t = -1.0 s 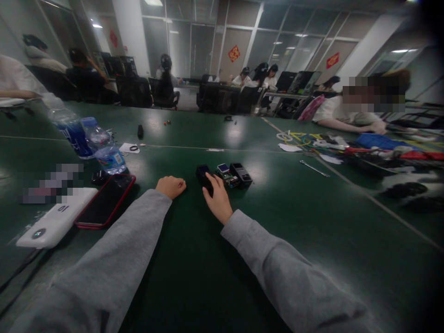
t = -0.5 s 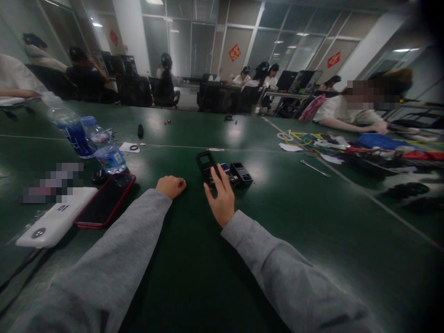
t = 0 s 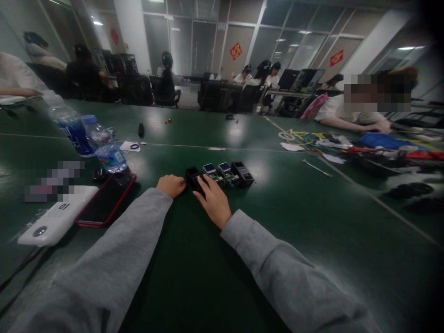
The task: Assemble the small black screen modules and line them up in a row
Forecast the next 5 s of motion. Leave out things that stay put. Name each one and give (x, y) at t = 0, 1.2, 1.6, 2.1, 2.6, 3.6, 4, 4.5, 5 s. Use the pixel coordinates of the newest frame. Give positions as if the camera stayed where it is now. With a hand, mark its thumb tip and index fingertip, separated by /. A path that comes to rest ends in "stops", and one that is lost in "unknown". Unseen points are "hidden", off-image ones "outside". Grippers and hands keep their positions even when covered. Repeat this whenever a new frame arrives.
right hand: (196, 192)/(198, 178) (198, 193)/(193, 183) (209, 187)/(206, 180) (211, 196)/(209, 184) (211, 195)/(210, 184) (226, 193)/(223, 185) (226, 193)/(224, 184) (217, 200)/(213, 187) (216, 201)/(213, 187)

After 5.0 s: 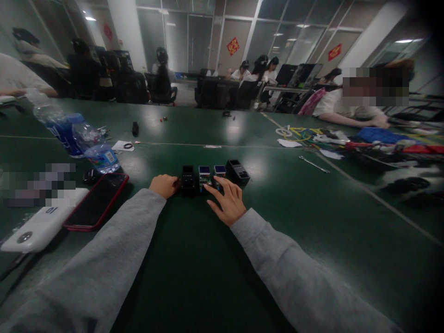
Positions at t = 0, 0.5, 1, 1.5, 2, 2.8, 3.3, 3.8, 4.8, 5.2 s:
right hand: (210, 200)/(207, 186) (244, 178)/(240, 170) (246, 178)/(240, 178) stops

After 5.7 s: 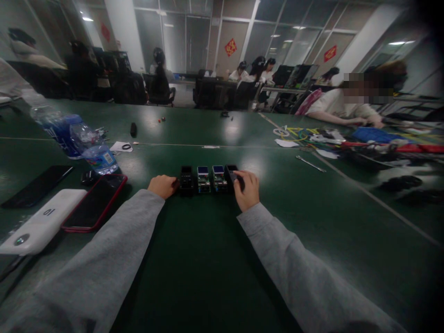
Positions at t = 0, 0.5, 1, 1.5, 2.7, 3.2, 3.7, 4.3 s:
black cased screen module: (234, 178) (233, 178) (239, 176) (242, 176) hidden (428, 264) stops
right hand: (237, 181)/(234, 173) (230, 184)/(233, 173) (244, 179)/(244, 172) (240, 180)/(248, 173) unknown

